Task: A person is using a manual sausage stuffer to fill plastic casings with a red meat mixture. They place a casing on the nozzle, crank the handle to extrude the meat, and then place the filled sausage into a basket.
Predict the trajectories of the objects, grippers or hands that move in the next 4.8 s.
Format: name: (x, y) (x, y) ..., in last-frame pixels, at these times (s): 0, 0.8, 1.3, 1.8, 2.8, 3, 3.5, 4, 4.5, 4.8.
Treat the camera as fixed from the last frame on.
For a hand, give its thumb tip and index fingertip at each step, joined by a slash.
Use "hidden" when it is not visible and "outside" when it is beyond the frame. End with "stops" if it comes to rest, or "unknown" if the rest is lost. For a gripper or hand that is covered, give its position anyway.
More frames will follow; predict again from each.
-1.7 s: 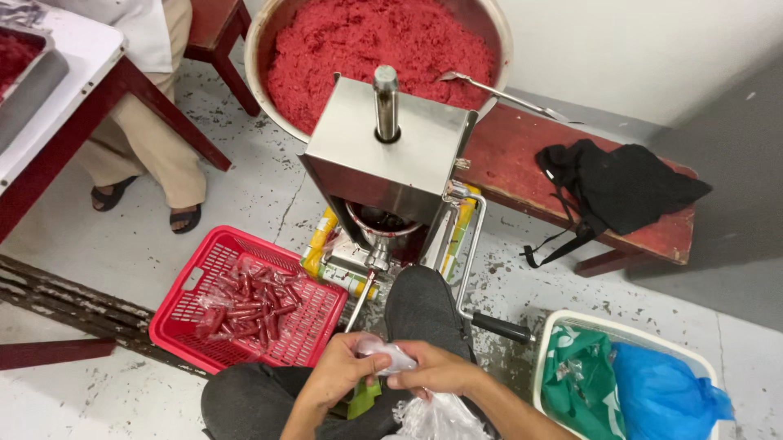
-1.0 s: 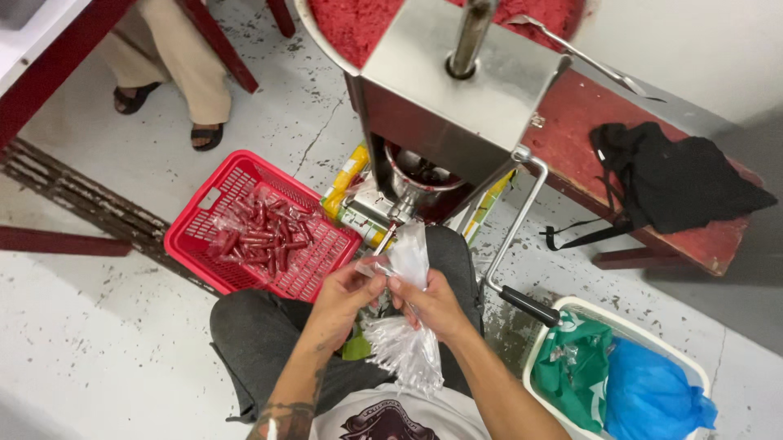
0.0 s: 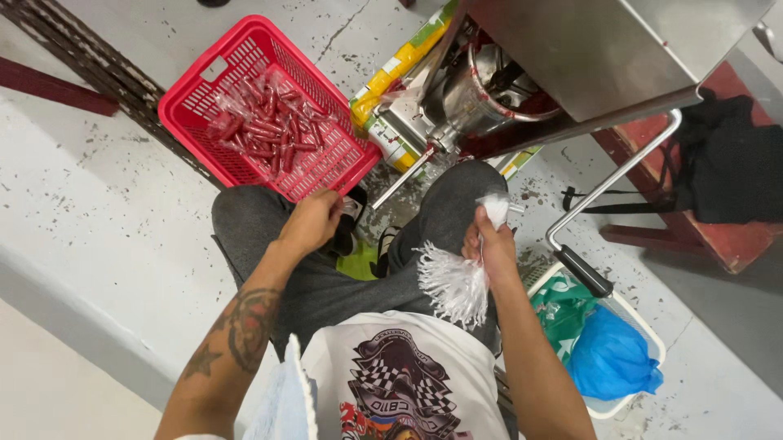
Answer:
bundle of clear plastic casings: (469, 263) (511, 299) (702, 282) (573, 224) (606, 199) (576, 232) (445, 261) (462, 263) (451, 257) (477, 255)
metal crank handle with black grip: (575, 210) (575, 210) (709, 192) (606, 160) (639, 136) (700, 98) stops
clear plastic sausage casing: (346, 208) (386, 196) (403, 179) (387, 190) (365, 223) (364, 215) hidden hidden hidden hidden
clear plastic sausage casing: hidden hidden hidden hidden hidden hidden hidden (441, 200) (428, 219) (365, 214)
left hand: (342, 214)/(341, 207) (391, 200)/(388, 200) (395, 192)/(393, 196) (390, 197)/(389, 197) (382, 211)/(385, 211) (378, 214)/(384, 213) (413, 210)/(400, 188) (444, 214)/(439, 186) (409, 193)/(415, 190) (366, 224)/(359, 211)
right hand: (483, 200)/(476, 236) (522, 296)/(524, 289) (734, 305)/(764, 286) (593, 181)/(594, 173) (625, 156)/(623, 161) (606, 181)/(578, 191) (438, 219)/(439, 234) (450, 226)/(458, 234) (461, 209)/(459, 220) (484, 201)/(485, 220)

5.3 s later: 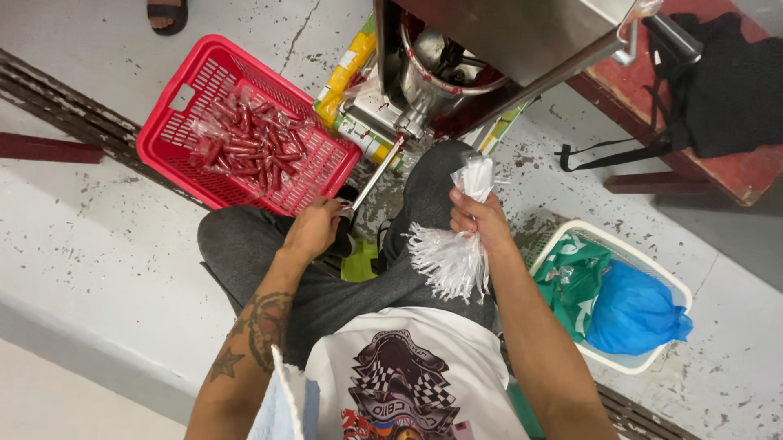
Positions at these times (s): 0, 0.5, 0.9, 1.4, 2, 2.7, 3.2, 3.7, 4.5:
bundle of clear plastic casings: (460, 236) (458, 234) (616, 68) (552, 273) (591, 277) (460, 259) (429, 255) (428, 249) (460, 237)
metal crank handle with black grip: (640, 27) (640, 27) (608, 65) (572, 171) (590, 183) (555, 106) stops
clear plastic sausage casing: (344, 208) (375, 180) (383, 166) (365, 203) (352, 222) hidden hidden hidden hidden
clear plastic sausage casing: hidden hidden hidden hidden hidden hidden hidden (409, 200) (339, 209)
left hand: (338, 218)/(340, 209) (379, 178)/(376, 180) (376, 177)/(372, 178) (371, 189)/(377, 198) (365, 200)/(369, 207) (356, 207)/(359, 203) (423, 212)/(411, 207) (405, 200)/(409, 191) (333, 212)/(331, 206)
right hand: (450, 192)/(460, 196) (461, 179)/(456, 185) (628, 71)/(627, 43) (590, 261)/(579, 234) (625, 283)/(630, 233) (457, 195)/(455, 213) (398, 233)/(416, 219) (405, 213)/(421, 217) (454, 190)/(461, 196)

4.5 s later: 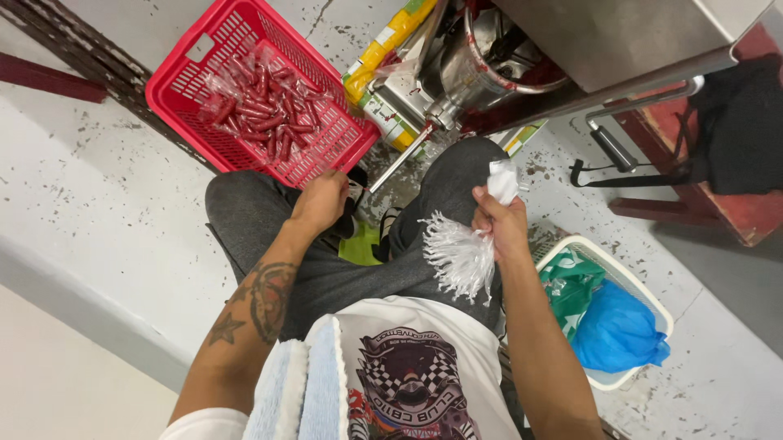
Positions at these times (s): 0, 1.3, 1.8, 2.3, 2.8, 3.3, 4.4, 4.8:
bundle of clear plastic casings: (475, 236) (772, 237) (664, 248) (568, 257) (483, 266) (452, 249) (442, 253) (473, 249)
metal crank handle with black grip: (606, 117) outside (736, 140) (668, 136) (604, 131) stops
clear plastic sausage casing: (352, 189) (390, 178) (364, 202) (361, 207) (345, 181) hidden hidden hidden
clear plastic sausage casing: hidden hidden hidden hidden hidden hidden (434, 198) (375, 219)
left hand: (346, 192)/(344, 186) (393, 173)/(400, 173) (380, 184)/(382, 187) (381, 192)/(384, 192) (346, 187)/(337, 170) (441, 194)/(434, 188) (422, 187)/(430, 183) (369, 203)/(358, 192)
right hand: (476, 188)/(482, 195) outside unknown

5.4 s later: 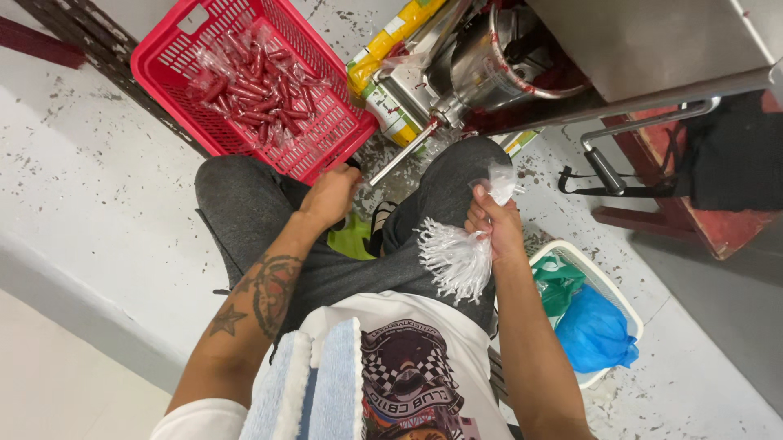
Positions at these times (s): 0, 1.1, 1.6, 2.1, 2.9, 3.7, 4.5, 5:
bundle of clear plastic casings: (471, 241) hidden hidden (665, 311) (448, 258) (463, 245) (468, 245) (564, 301)
metal crank handle with black grip: (606, 134) hidden hidden (715, 185) (593, 147) (593, 147) (593, 147) (617, 205)
clear plastic sausage casing: (360, 186) (378, 175) (356, 197) (356, 185) hidden hidden hidden hidden
clear plastic sausage casing: hidden hidden hidden hidden hidden (360, 181) (368, 184) (381, 178)
left hand: (356, 190)/(358, 184) (396, 162)/(394, 167) (378, 178)/(376, 181) (374, 186)/(380, 179) (444, 206)/(439, 183) (371, 190)/(356, 180) (370, 191)/(367, 189) (386, 184)/(372, 183)

